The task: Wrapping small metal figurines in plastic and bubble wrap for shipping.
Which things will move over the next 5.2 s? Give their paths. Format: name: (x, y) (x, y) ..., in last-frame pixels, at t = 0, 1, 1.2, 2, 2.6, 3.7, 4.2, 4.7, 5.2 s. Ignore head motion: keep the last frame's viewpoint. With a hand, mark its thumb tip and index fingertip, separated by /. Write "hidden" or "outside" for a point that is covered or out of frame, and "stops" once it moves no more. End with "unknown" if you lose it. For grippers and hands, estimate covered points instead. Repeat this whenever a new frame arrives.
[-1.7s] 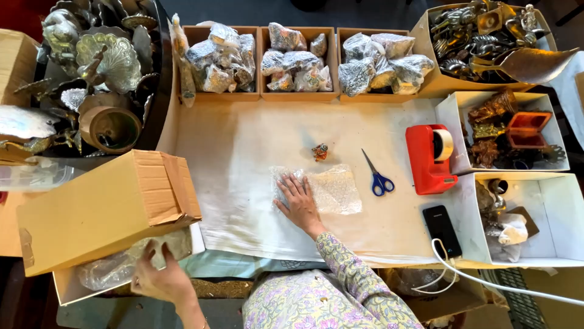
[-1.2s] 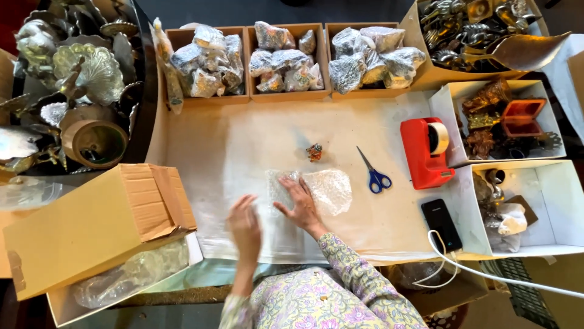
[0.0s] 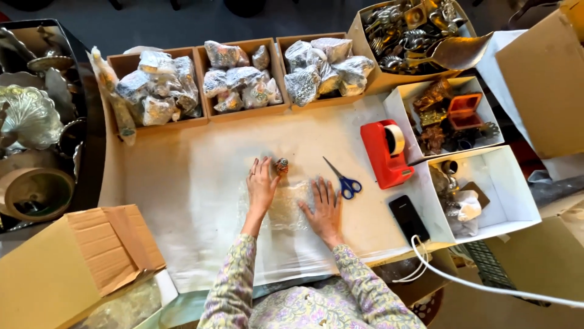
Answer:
small colorful metal figurine: (280, 166) (254, 201) (255, 202) (257, 202) (263, 194) (260, 190) (258, 191) (258, 194) (252, 196)
small bubble wrap sheet: (278, 205) (278, 205) (278, 205) (278, 203) (285, 205) (284, 200) (280, 199) (280, 212) (269, 215)
left hand: (279, 177)/(269, 158) (262, 207)/(249, 209) (262, 209)/(248, 209) (244, 200)/(239, 204) (269, 201)/(265, 198) (265, 195)/(254, 184) (263, 195)/(252, 182) (264, 198)/(250, 183) (250, 205)/(239, 190)
right hand: (300, 204)/(314, 180) (297, 204)/(311, 181) (298, 204)/(311, 181) (297, 203)/(311, 180) (298, 203)/(311, 181) (300, 208)/(308, 185) (276, 225)/(275, 196) (267, 198)/(252, 181) (267, 198)/(261, 184)

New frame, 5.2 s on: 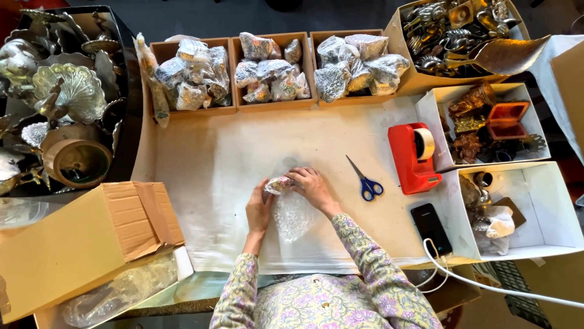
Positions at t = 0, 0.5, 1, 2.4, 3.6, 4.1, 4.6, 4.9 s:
small colorful metal figurine: (276, 186) (286, 184) (281, 173) (312, 198) (304, 198) (309, 199) (302, 195) (294, 193)
small bubble wrap sheet: (291, 206) (293, 202) (289, 198) (304, 166) (307, 168) (305, 167) (299, 167) (297, 167)
left hand: (273, 194)/(265, 178) (289, 199)/(282, 175) (271, 173)/(268, 168) (298, 196)/(293, 172) (297, 216)/(303, 207) (307, 209)/(308, 195) (306, 204)/(304, 191) (301, 197)/(300, 187)
right hand: (291, 188)/(287, 174) (290, 199)/(298, 168) (296, 205)/(304, 178) (319, 206)/(317, 195) (311, 214)/(313, 194) (315, 205)/(314, 196) (316, 195)/(319, 185) (306, 208)/(306, 194)

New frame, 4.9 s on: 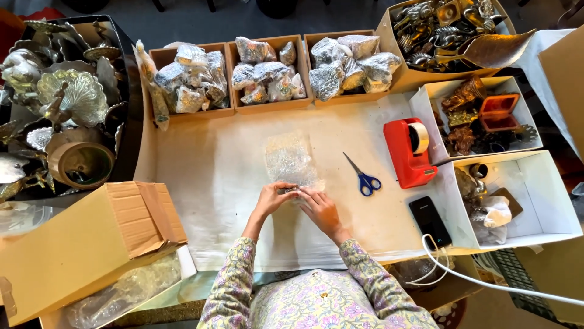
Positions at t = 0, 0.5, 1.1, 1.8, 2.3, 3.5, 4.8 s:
small bubble wrap sheet: (290, 164) (289, 163) (287, 162) (282, 163) (279, 168) (274, 175) (287, 179)
left hand: (296, 194)/(294, 185) (292, 186)/(292, 182) (284, 182)/(286, 177) (286, 193)/(285, 173) (285, 193)/(280, 180) (279, 187)/(273, 181) (280, 186)/(281, 183)
right hand: (300, 205)/(299, 190) (296, 201)/(298, 187) (297, 194)/(296, 182) (296, 187)/(288, 173) (295, 186)/(297, 177) (279, 197)/(279, 179) (278, 191)/(286, 167)

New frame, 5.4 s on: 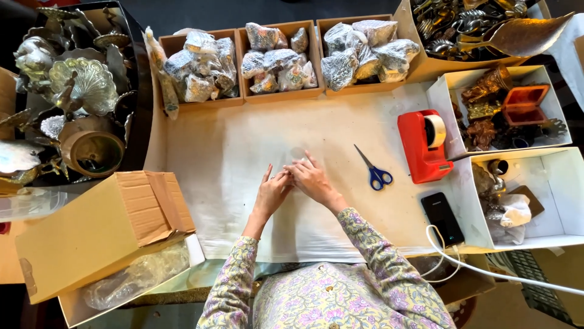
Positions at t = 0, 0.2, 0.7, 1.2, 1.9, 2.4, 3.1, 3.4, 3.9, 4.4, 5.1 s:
small bubble wrap sheet: (290, 171) (298, 167) (292, 171) (295, 172) (287, 172) (293, 175) (300, 166) (301, 169) (307, 168) (306, 175) (304, 175)
left hand: (292, 187)/(293, 178) (291, 185)/(293, 175) (285, 183)/(283, 176) (284, 182)/(282, 177) (281, 170)/(275, 161) (278, 158)/(297, 172) (293, 176)/(296, 171) (295, 183)/(292, 169) (282, 174)/(265, 158) (307, 184)/(308, 173) (308, 185)/(307, 167)
right hand: (292, 179)/(285, 165) (294, 181)/(289, 163) (297, 177)/(296, 175) (295, 188)/(293, 176) (301, 175)/(300, 172) (312, 178)/(305, 173) (307, 169)/(306, 165) (309, 170)/(309, 167) (313, 167)/(315, 164) (313, 171)/(320, 163) (318, 164)/(319, 160)

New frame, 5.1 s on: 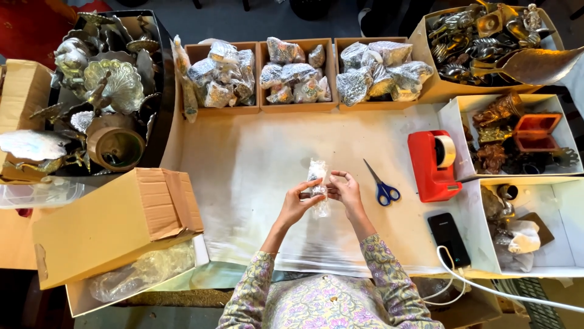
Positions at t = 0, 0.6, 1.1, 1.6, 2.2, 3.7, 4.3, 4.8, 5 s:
strip of clear tape: hidden hidden (456, 184) (457, 186) (457, 194) (361, 193) (324, 184) hidden hidden
right hand: (332, 177)/(333, 173) (458, 185)/(461, 183) (455, 186)/(462, 184) (460, 183)/(466, 185) (461, 194)/(477, 193) (362, 188)/(370, 183) (326, 183)/(334, 176) (339, 174)/(337, 169) (332, 177)/(329, 170)

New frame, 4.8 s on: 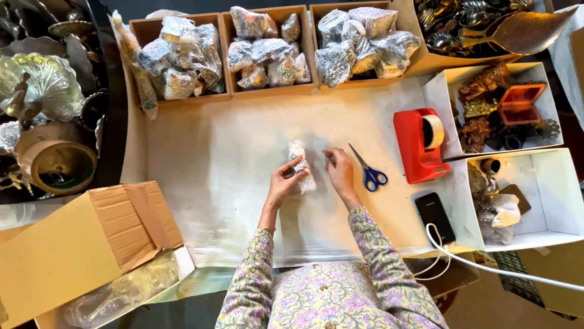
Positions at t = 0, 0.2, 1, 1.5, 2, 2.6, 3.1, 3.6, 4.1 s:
small bubble wrap sheet: (301, 166) (299, 167) (299, 166) (306, 175) (311, 178) (303, 177) (307, 182) (304, 185) (302, 189)
left hand: (306, 175)/(302, 158) (305, 175)/(302, 159) (305, 173)/(301, 156) (310, 182)/(299, 153) (316, 199)/(283, 158) (309, 177)/(283, 153) (293, 179)/(284, 162) (296, 174)/(278, 158) (291, 181)/(283, 169)
right hand: (323, 159)/(320, 154) (316, 166)/(313, 158) (309, 175)/(310, 169) (311, 165)/(310, 158) (318, 162)/(315, 153) (307, 181)/(308, 163) (311, 186)/(317, 172) (303, 197)/(310, 174) (304, 198)/(303, 182)

